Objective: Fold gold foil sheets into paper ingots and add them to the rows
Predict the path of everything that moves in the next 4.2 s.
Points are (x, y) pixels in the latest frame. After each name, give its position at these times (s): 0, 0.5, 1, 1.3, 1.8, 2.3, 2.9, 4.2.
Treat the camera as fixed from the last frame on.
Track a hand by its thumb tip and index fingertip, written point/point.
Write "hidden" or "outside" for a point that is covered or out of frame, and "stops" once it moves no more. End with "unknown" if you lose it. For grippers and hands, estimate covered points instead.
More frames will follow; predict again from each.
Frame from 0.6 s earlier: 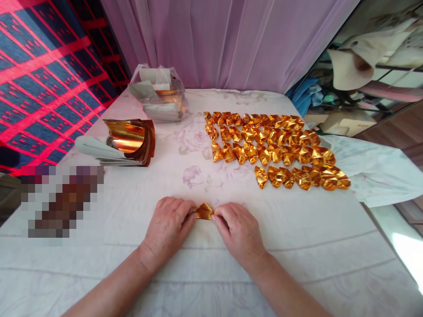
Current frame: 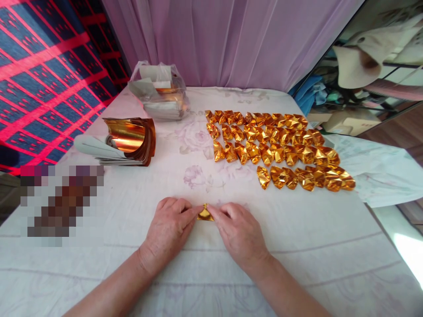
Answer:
left hand: (195, 215)/(204, 208) (196, 214)/(204, 207) (196, 214)/(204, 207) (197, 214)/(205, 206) (197, 214)/(205, 207) (200, 214)/(205, 206) (195, 213)/(205, 207) (185, 235)/(199, 218)
right hand: (216, 216)/(207, 207) (217, 216)/(209, 207) (217, 216)/(209, 204) (218, 217)/(209, 206) (218, 218)/(213, 215) (211, 212)/(217, 214) (222, 215)/(212, 212) (222, 216)/(211, 212)

